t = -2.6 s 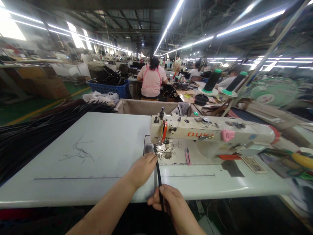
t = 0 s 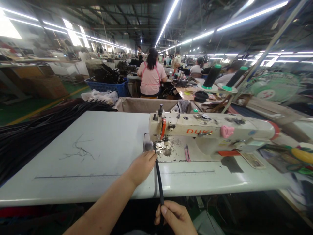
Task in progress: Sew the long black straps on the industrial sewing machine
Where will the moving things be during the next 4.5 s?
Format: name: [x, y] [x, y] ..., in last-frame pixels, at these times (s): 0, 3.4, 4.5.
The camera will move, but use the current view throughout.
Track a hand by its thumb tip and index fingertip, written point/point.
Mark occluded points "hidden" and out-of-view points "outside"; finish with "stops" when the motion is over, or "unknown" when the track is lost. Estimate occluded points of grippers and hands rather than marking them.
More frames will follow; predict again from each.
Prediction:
right hand: [160, 205]/[155, 218] [156, 212]/[153, 215] [160, 205]/[153, 217]

